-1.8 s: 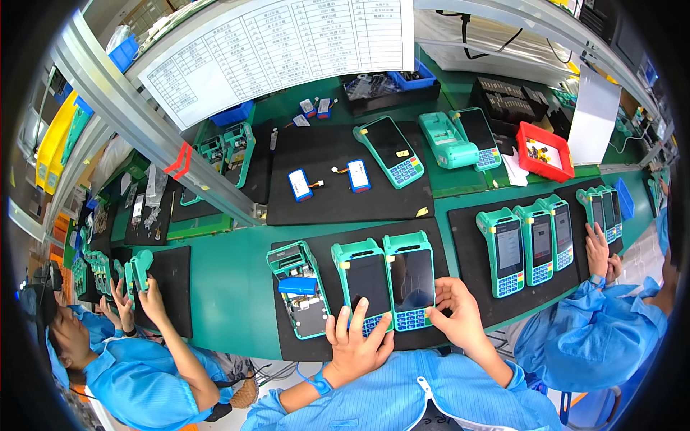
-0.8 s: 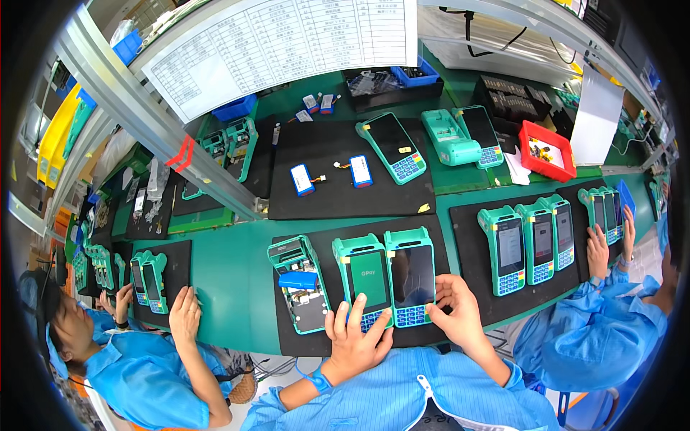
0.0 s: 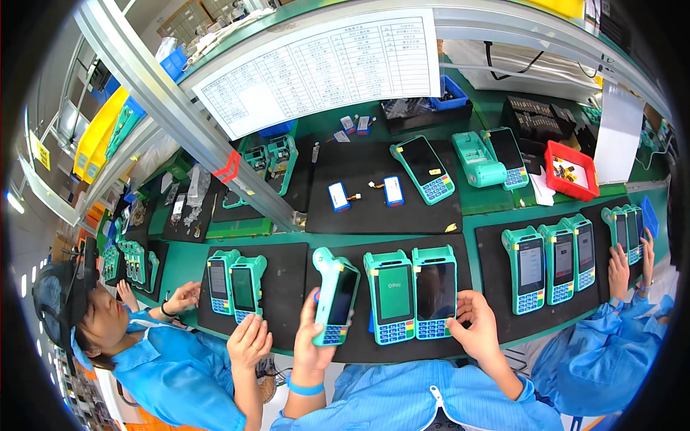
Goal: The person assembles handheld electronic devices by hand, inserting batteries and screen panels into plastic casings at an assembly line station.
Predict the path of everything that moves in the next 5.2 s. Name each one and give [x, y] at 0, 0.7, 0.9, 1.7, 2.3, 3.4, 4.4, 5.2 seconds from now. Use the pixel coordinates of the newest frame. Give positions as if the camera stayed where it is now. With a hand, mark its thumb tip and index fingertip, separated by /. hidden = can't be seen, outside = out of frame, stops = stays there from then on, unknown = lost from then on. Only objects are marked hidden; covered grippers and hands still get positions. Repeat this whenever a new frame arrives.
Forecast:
left hand: [322, 326]/[323, 292] [350, 328]/[314, 296] [353, 330]/[317, 295] [349, 329]/[317, 294] [349, 328]/[318, 293] [351, 328]/[320, 293] [349, 328]/[318, 293] [345, 328]/[316, 291]
right hand: [450, 322]/[458, 298] [452, 323]/[460, 298] [453, 323]/[461, 298] [449, 323]/[459, 298] [450, 323]/[459, 298] [450, 323]/[460, 298] [450, 323]/[460, 298] [462, 302]/[457, 298]

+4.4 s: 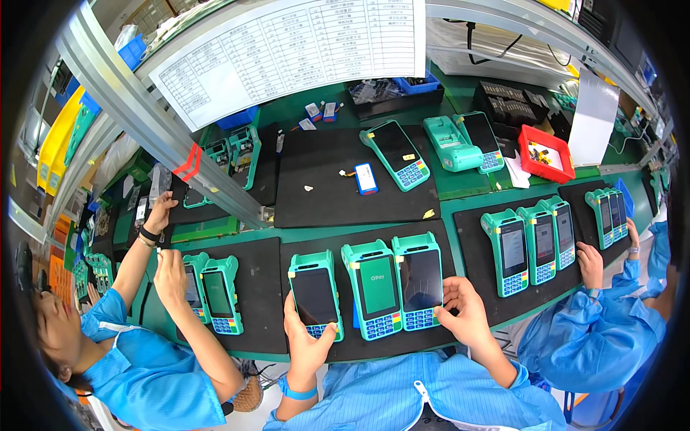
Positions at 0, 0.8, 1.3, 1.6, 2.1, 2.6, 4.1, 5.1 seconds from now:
teal payment terminal: [315, 297] [314, 297] [317, 293] [324, 284] [328, 279] [321, 277] stops
teal payment terminal: [419, 281] [419, 281] [419, 281] [419, 281] [419, 281] [447, 277] [377, 329] [284, 324]
left hand: [331, 326]/[294, 292] [327, 326]/[292, 291] [332, 320]/[296, 286] [339, 313]/[303, 278] [342, 310]/[307, 275] [397, 333]/[387, 289] [388, 371]/[367, 308] [251, 357]/[285, 302]
right hand: [435, 312]/[442, 285] [446, 289]/[439, 286] [449, 288]/[443, 287] [452, 287]/[444, 287] [451, 284]/[445, 283] [443, 299]/[462, 289] [383, 378]/[391, 371] [330, 132]/[331, 146]

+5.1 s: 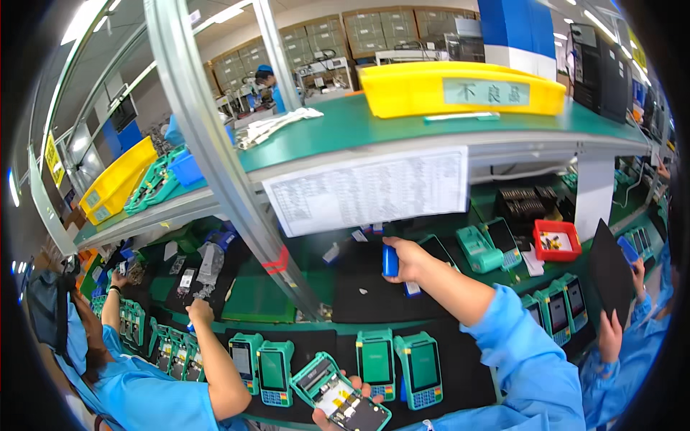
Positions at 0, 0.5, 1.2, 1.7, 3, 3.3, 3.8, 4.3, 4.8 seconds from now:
teal payment terminal: [341, 397] [341, 394] [353, 393] [349, 396] [354, 408] [352, 401] [378, 414] [457, 351] [442, 360]
blue battery pack: [390, 261] [380, 248] [370, 234] stops
blue battery pack: [412, 288] [412, 288] [410, 323] [453, 416] hidden hidden outside hidden hidden
left hand: [313, 419]/[344, 378] [313, 409]/[341, 373] [332, 405]/[364, 385] [349, 416]/[382, 364] outside/[375, 379] [382, 426]/[373, 379] [419, 430]/[394, 380] [473, 353]/[447, 338] [406, 407]/[409, 391]
right hand: [380, 246]/[380, 257] [404, 206]/[402, 209] [395, 310]/[389, 312] [427, 404]/[412, 416] outside [405, 428]/[404, 429] [414, 430]/[411, 419] [472, 376]/[479, 340] [469, 379]/[469, 342]

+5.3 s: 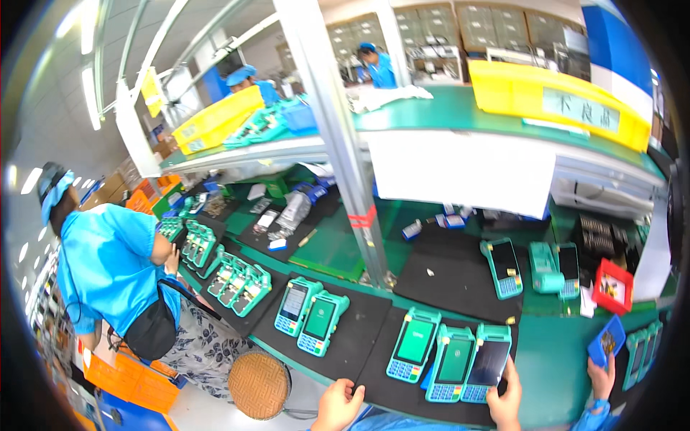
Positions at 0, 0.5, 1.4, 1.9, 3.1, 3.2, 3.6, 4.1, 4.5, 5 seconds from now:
black foam mat: [321, 330] [321, 330] [321, 330] [321, 330] [324, 323] [324, 324] [368, 343] [400, 356] [387, 343] [391, 346]
teal payment terminal: [295, 306] [295, 306] hidden hidden [297, 305] [298, 306] [342, 329] [374, 341] [346, 327] [350, 326]
teal payment terminal: [321, 323] [321, 323] hidden hidden [321, 322] [324, 323] [375, 345] [410, 358] [382, 348] [384, 348]
left hand: [365, 390]/[355, 384] [376, 361]/[370, 358] [447, 392]/[434, 373] [472, 398]/[456, 387] [365, 349]/[366, 338] [368, 351]/[370, 342] [428, 371]/[430, 364] [464, 393]/[469, 381] [298, 324]/[294, 322] [318, 316]/[317, 318]
right hand: [492, 390]/[509, 357] [491, 387]/[506, 357] [544, 398]/[561, 364] [567, 396]/[580, 365] [574, 391]/[585, 365] [574, 392]/[585, 366] [573, 391]/[584, 367] [573, 390]/[584, 368] [564, 391]/[577, 362] [582, 388]/[586, 369]

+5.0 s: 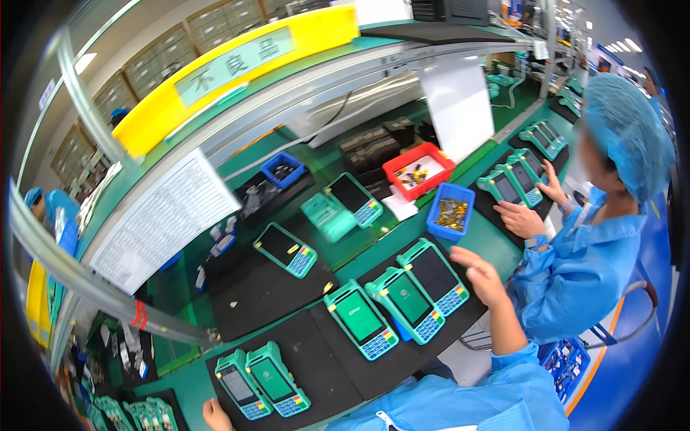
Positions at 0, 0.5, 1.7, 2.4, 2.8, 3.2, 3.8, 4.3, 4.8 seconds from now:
teal payment terminal: [241, 385] [252, 383] [279, 379] stops
teal payment terminal: [277, 379] [288, 376] [313, 367] [303, 369] [303, 369] [303, 369] [303, 369] [303, 369] [309, 367]
small blue bin of parts: [451, 211] [451, 211] [451, 211] [451, 211] [451, 212] [452, 198] [414, 163] [408, 164] [408, 164]
left hand: [213, 399]/[216, 401] [218, 396]/[225, 388] [264, 397]/[258, 387] [226, 393]/[221, 398] [228, 393]/[221, 399] [229, 394]/[222, 400] [230, 393]/[222, 399] [231, 394]/[222, 401] [239, 392]/[226, 402]
right hand: [467, 273]/[454, 256] [352, 383]/[334, 366] [353, 386]/[339, 369] [366, 404]/[350, 390] [468, 241]/[463, 229] [453, 227]/[457, 219] [427, 185]/[427, 179] [444, 202]/[440, 178] [485, 292]/[483, 278]

